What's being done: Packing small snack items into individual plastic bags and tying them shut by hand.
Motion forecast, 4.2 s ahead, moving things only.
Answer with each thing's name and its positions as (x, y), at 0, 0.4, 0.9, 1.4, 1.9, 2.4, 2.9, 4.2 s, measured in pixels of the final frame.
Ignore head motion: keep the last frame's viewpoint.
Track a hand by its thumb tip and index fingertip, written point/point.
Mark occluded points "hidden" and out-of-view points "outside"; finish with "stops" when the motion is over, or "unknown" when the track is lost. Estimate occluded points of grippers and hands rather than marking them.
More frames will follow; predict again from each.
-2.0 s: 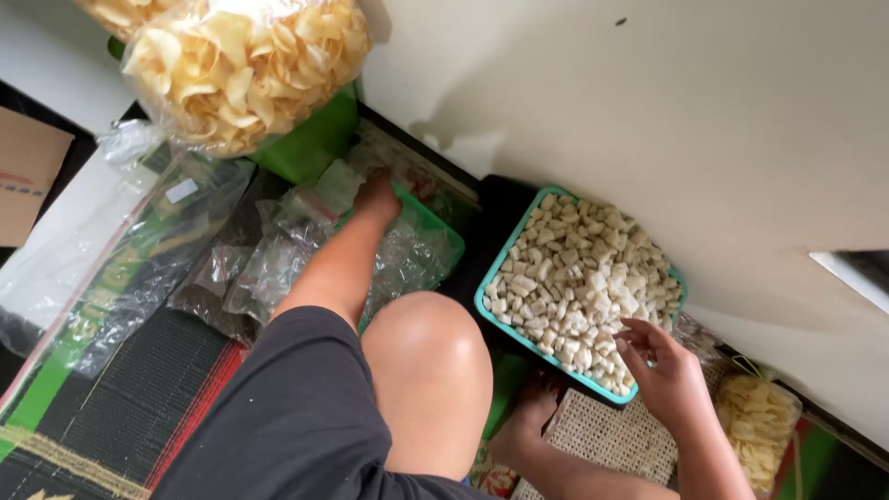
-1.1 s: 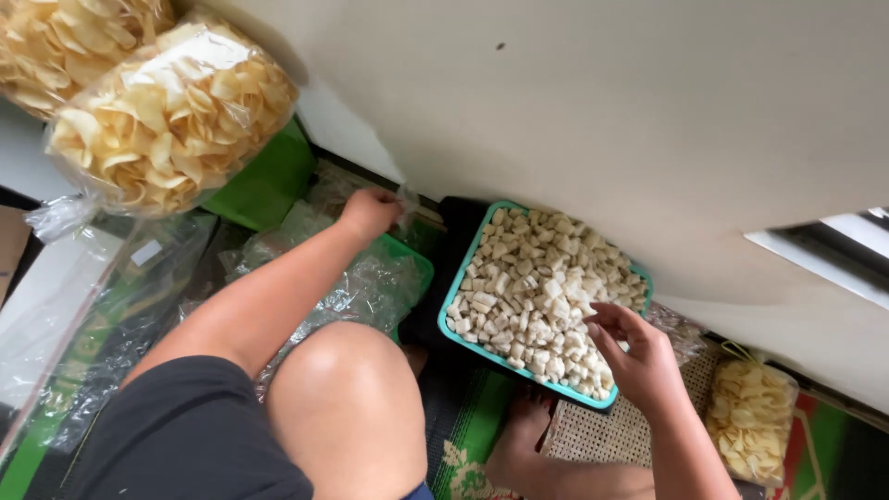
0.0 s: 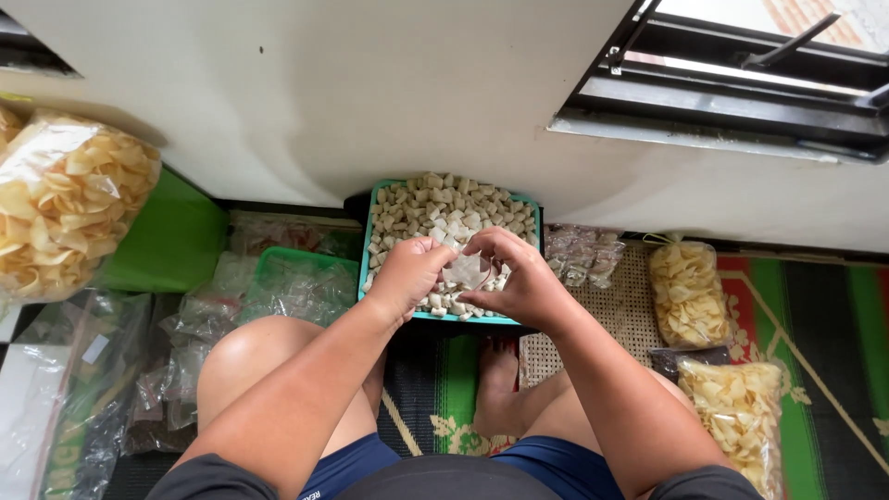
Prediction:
small clear zip bag: (464, 268) (458, 254) (454, 256) (447, 255) (434, 256) (421, 242) (420, 242) (446, 255)
off-white snack piece: hidden hidden hidden hidden hidden hidden (483, 239) (458, 254)
left hand: (454, 256)/(448, 266) (475, 303)/(469, 222) (469, 278)/(464, 243) (468, 276)/(461, 239) (459, 275)/(447, 250) (450, 259)/(435, 235) (450, 261)/(433, 234) (462, 272)/(450, 244)
right hand: (459, 296)/(468, 252) (452, 275)/(468, 237) (478, 243)/(477, 240) (460, 273)/(454, 265) (471, 262)/(468, 261) (485, 244)/(491, 235) (476, 244)/(486, 240) (469, 256)/(472, 249)

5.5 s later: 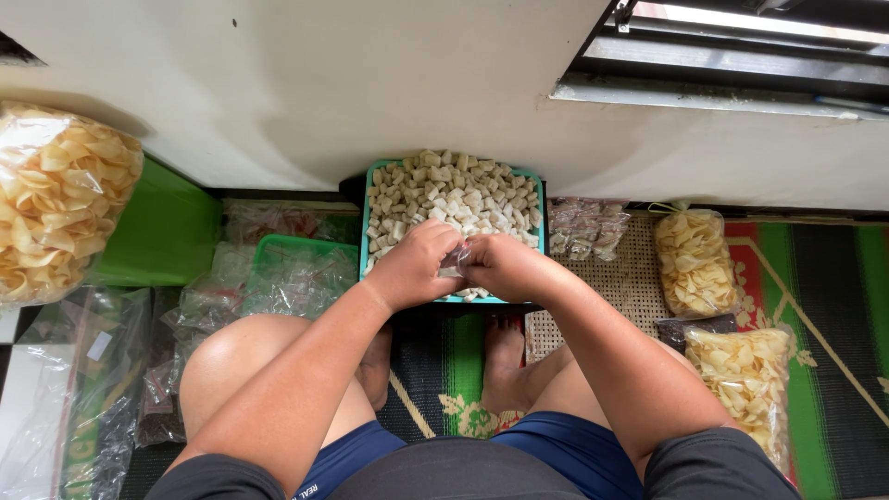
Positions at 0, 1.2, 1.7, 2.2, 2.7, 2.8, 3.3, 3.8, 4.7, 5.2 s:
small clear zip bag: (453, 261) (413, 215) (417, 214) (408, 213) (419, 219) (422, 222) (438, 233) (450, 247) (449, 235) (452, 230)
off-white snack piece: hidden hidden hidden hidden (479, 189) (479, 193) (463, 219) (455, 237) (456, 228) (456, 220)
left hand: (472, 280)/(460, 257) (442, 232)/(422, 203) (445, 232)/(428, 206) (439, 229)/(422, 203) (445, 239)/(429, 207) (448, 240)/(432, 209) (459, 246)/(444, 220) (473, 268)/(460, 230) (455, 235)/(447, 220) (454, 227)/(445, 207)
right hand: (466, 270)/(462, 279) (511, 211)/(506, 202) (460, 248)/(457, 230) (462, 233)/(464, 224) (487, 196)/(489, 192) (488, 204)/(492, 196) (477, 228)/(477, 218) (465, 242)/(463, 237) (472, 232)/(472, 228) (472, 230)/(473, 226)

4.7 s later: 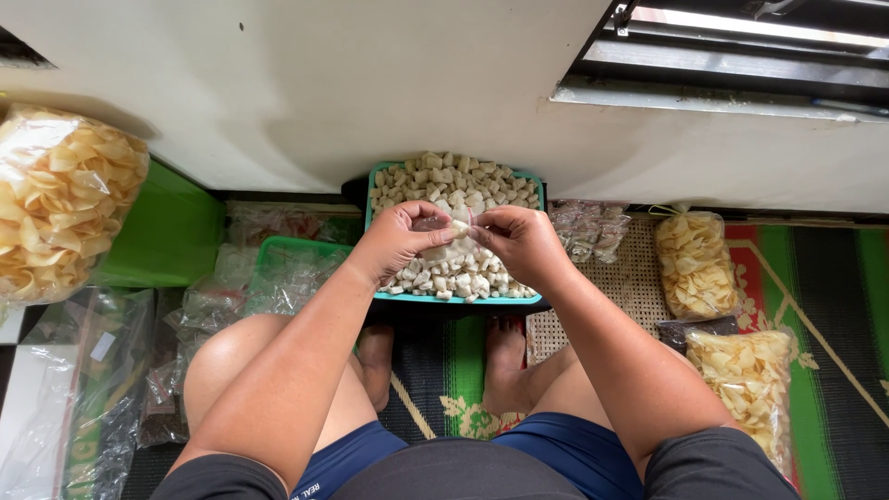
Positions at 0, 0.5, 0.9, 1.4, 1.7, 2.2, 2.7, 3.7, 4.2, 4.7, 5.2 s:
left hand: (455, 233)/(448, 219) (455, 226)/(446, 206) (448, 213)/(444, 202) (456, 222)/(450, 215) (452, 217)/(447, 210) (455, 224)/(448, 213) (454, 225)/(449, 214) (479, 275)/(471, 219) (473, 256)/(460, 218) (478, 270)/(464, 217) (475, 256)/(458, 224)

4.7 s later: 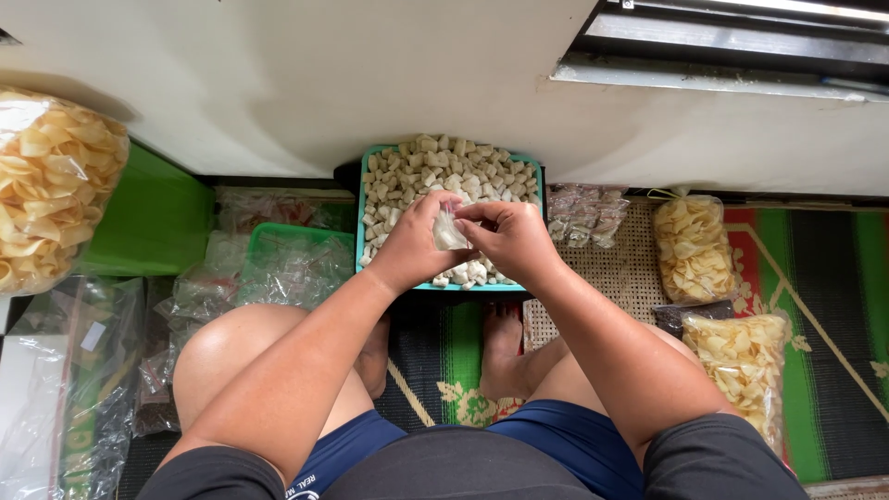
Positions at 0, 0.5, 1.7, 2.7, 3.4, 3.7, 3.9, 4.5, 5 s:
small clear zip bag: (450, 231) (447, 222) (421, 203) (451, 233) (450, 241) (449, 243) (448, 241) (443, 228) (427, 211)
left hand: (475, 259)/(460, 204) (472, 244)/(454, 211) (445, 216)/(428, 184) (465, 253)/(453, 221) (471, 263)/(465, 234) (470, 261)/(462, 234) (463, 260)/(462, 228) (469, 246)/(457, 218) (453, 222)/(438, 202)
right hand: (462, 224)/(456, 215) (476, 206)/(467, 198) (492, 230)/(496, 231) (481, 231)/(480, 224) (457, 243)/(456, 233) (458, 245)/(452, 234) (462, 243)/(456, 234) (464, 223)/(457, 218) (471, 249)/(468, 241)

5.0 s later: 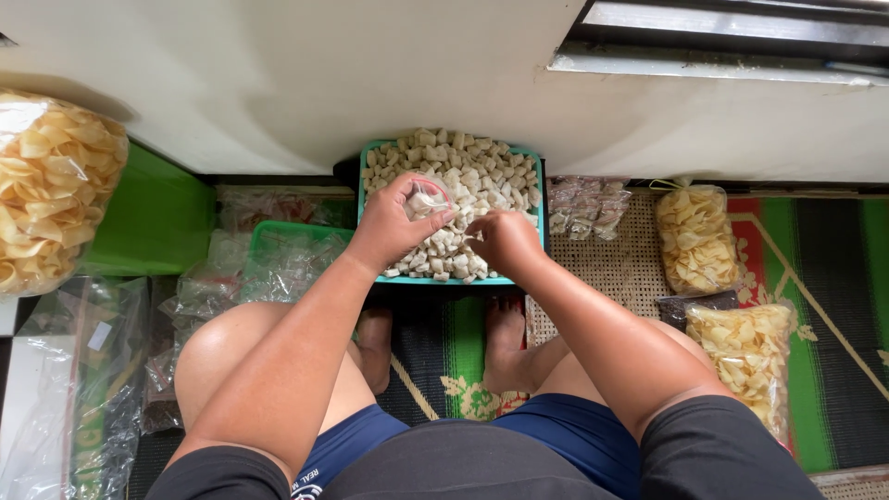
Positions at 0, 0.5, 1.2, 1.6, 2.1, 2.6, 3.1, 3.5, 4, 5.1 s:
small clear zip bag: (426, 203) (429, 204) (418, 202) (429, 212) (446, 233) (450, 240) (445, 236) (445, 228) (428, 211) (430, 222)
off-white snack piece: hidden hidden hidden (471, 208) (459, 231) hidden hidden hidden hidden hidden
left hand: (453, 214)/(437, 193) (456, 216)/(440, 192) (447, 216)/(431, 195) (453, 233)/(442, 209) (468, 255)/(461, 227) (468, 259)/(462, 233) (461, 255)/(457, 234) (467, 244)/(463, 230) (452, 220)/(445, 204) (453, 237)/(447, 212)
right hand: (472, 241)/(469, 234) (461, 249)/(462, 245) (473, 237)/(471, 228) (479, 218)/(478, 212) (471, 235)/(465, 234) (461, 237)/(459, 236) (448, 242)/(451, 231) (458, 230)/(456, 227) (473, 234)/(472, 230) (485, 201)/(484, 194)

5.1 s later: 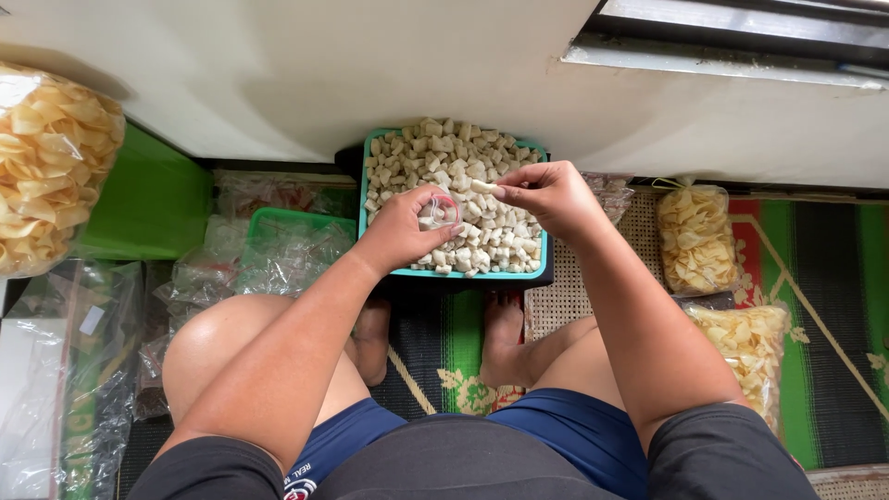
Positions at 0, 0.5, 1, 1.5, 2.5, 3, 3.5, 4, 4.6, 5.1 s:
small clear zip bag: (438, 214) (451, 226) (448, 227) (450, 228) (428, 202) (432, 205) (430, 203) (421, 200) (444, 231) (451, 238)
off-white snack piece: (482, 186) (456, 219) hidden hidden hidden hidden hidden hidden hidden hidden
off-white snack piece: hidden hidden hidden hidden hidden hidden hidden (465, 212) (464, 215) (464, 238)
left hand: (460, 229)/(455, 204) (469, 243)/(463, 216) (464, 238)/(462, 218) (467, 238)/(463, 221) (450, 211)/(442, 194) (455, 214)/(445, 196) (452, 214)/(442, 195) (443, 210)/(436, 192) (468, 252)/(462, 230) (474, 263)/(465, 236)
right hand: (495, 194)/(494, 187) (469, 227)/(468, 221) (454, 231)/(456, 231) (459, 227)/(459, 233) (479, 229)/(481, 222) (474, 236)/(474, 228) (463, 229)/(462, 220) (467, 218)/(470, 211) (472, 226)/(472, 218) (474, 244)/(473, 236)

